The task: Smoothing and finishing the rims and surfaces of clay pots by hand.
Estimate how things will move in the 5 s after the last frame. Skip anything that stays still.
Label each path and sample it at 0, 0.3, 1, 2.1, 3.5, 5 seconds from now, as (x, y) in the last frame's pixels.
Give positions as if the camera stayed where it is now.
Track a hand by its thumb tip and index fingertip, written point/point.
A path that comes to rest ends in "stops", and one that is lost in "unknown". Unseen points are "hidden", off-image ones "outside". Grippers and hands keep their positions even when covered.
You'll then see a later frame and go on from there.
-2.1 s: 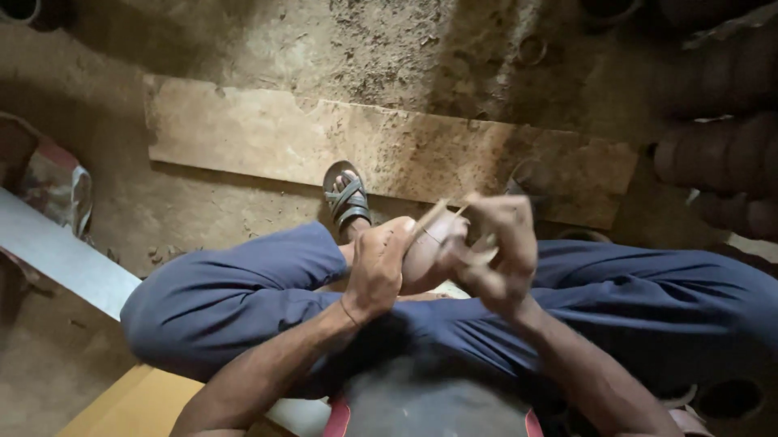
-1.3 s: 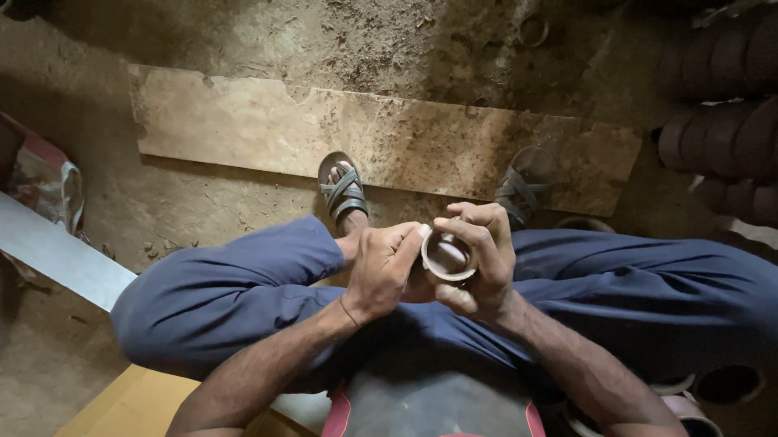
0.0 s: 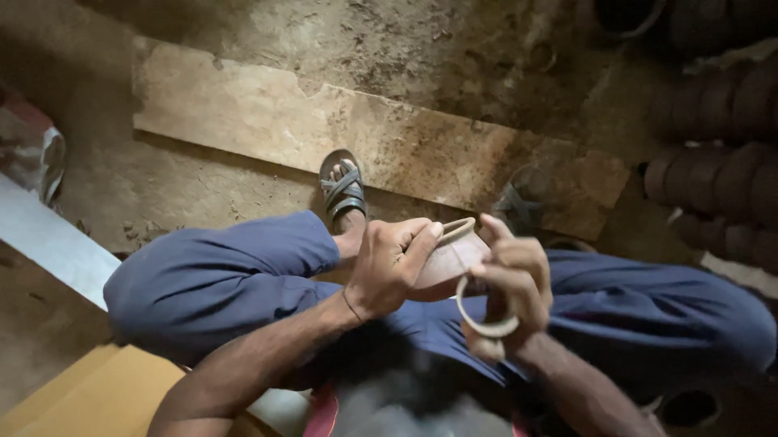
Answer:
reddish clay pot: (447, 259) (440, 262) (432, 253) (433, 237) (432, 253) (425, 256)
ring-shaped scraping tool: (487, 305) (462, 275) (465, 272) (516, 209) (445, 273) (436, 275)
left hand: (437, 229)/(430, 248) (443, 235)/(443, 247) (420, 208)/(410, 242) (410, 201)/(413, 230) (436, 219)/(447, 240) (442, 214)/(457, 240)
right hand: (466, 323)/(471, 260) (438, 295)/(463, 238) (436, 261)/(466, 234) (538, 210)/(526, 193) (428, 294)/(438, 239) (415, 286)/(423, 244)

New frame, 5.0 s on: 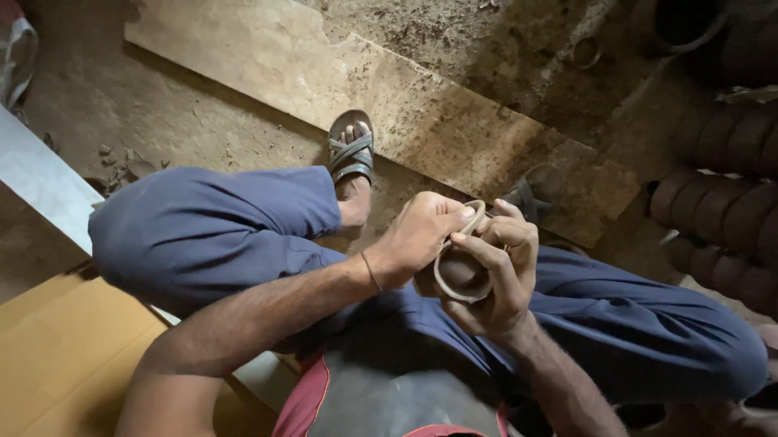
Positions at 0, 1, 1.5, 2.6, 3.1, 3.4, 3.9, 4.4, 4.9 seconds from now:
reddish clay pot: (450, 249) (472, 231) (461, 241) (502, 259) (466, 217) (469, 197) (464, 196) (470, 199) (471, 198)
ring-shaped scraping tool: (463, 272) (478, 264) (486, 260) (596, 234) (541, 285) (525, 277) (520, 267) (514, 269) (517, 248)
left hand: (473, 209)/(482, 237) (480, 240)/(460, 258) (462, 214)/(464, 235) (474, 242)/(470, 270) (411, 167)/(447, 162) (407, 137)/(466, 134) (405, 139)/(466, 133) (413, 161)/(460, 146) (440, 191)/(468, 161)
right hand: (436, 278)/(457, 237) (463, 220)/(466, 196) (467, 276)/(492, 216) (558, 255)/(610, 203) (521, 287)/(588, 262) (496, 298)/(542, 238) (494, 284)/(533, 226) (491, 285)/(530, 226) (510, 270)/(534, 214)

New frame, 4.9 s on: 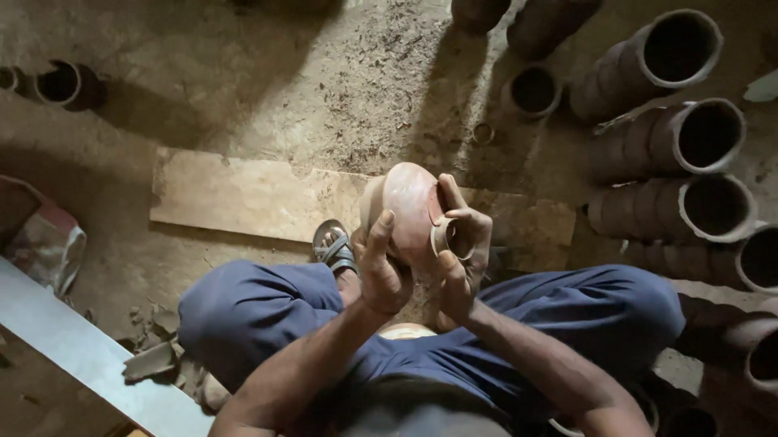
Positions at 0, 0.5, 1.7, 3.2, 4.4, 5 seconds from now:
reddish clay pot: (405, 215) (411, 222) (413, 230) (428, 247) (404, 233) (411, 239)
ring-shaped scraping tool: (447, 238) (453, 227) (455, 267) (463, 219) (438, 271) (454, 244)
left hand: (382, 216)/(400, 195) (423, 245)/(435, 236) (367, 199)/(409, 194) (414, 282)/(408, 269) (355, 219)/(388, 207) (385, 249)/(403, 242)
right hand: (445, 253)/(452, 213) (469, 238)/(457, 202) (446, 283)/(456, 235) (479, 221)/(461, 203) (418, 293)/(442, 244) (449, 261)/(455, 220)

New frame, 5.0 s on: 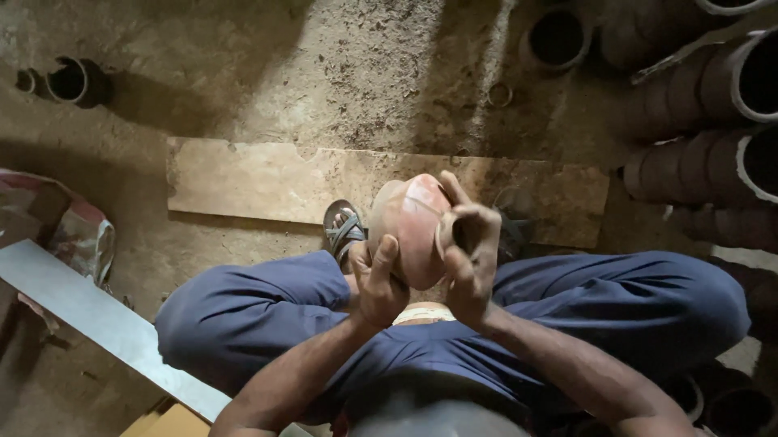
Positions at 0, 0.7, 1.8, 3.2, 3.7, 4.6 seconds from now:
reddish clay pot: (411, 231) (414, 237) (431, 246) outside (534, 398) hidden
ring-shaped scraping tool: (455, 235) hidden hidden hidden hidden (524, 247)
left hand: (386, 241)/(405, 232) (355, 212)/(401, 205) (451, 301)/(427, 288) (407, 303)/(409, 283) (430, 300)/(430, 281) (459, 216)/(453, 177)
right hand: (449, 254)/(455, 209) (443, 212)/(458, 189) (469, 209)/(431, 204) outside outside (710, 398)/outside

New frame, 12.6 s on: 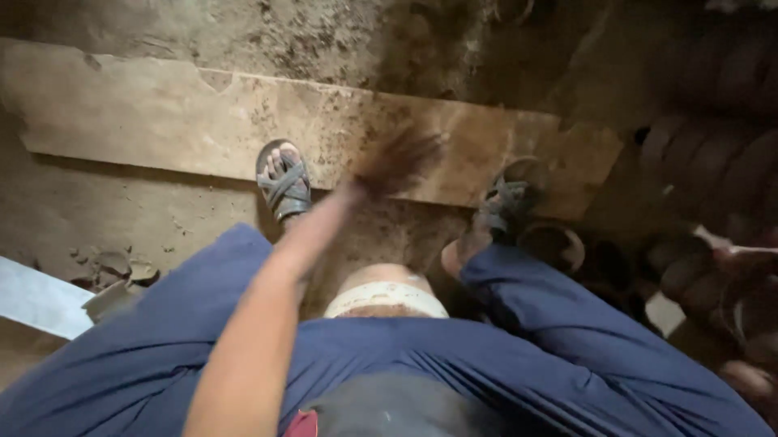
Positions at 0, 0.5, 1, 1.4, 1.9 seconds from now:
ring-shaped scraping tool: hidden hidden (734, 337) (658, 272) (570, 225)
clay pot with dark interior: hidden hidden outside outside (389, 233)
left hand: (424, 177)/(431, 153) (426, 208)/(432, 172) (500, 48)/outside outside (363, 225)/(362, 180)

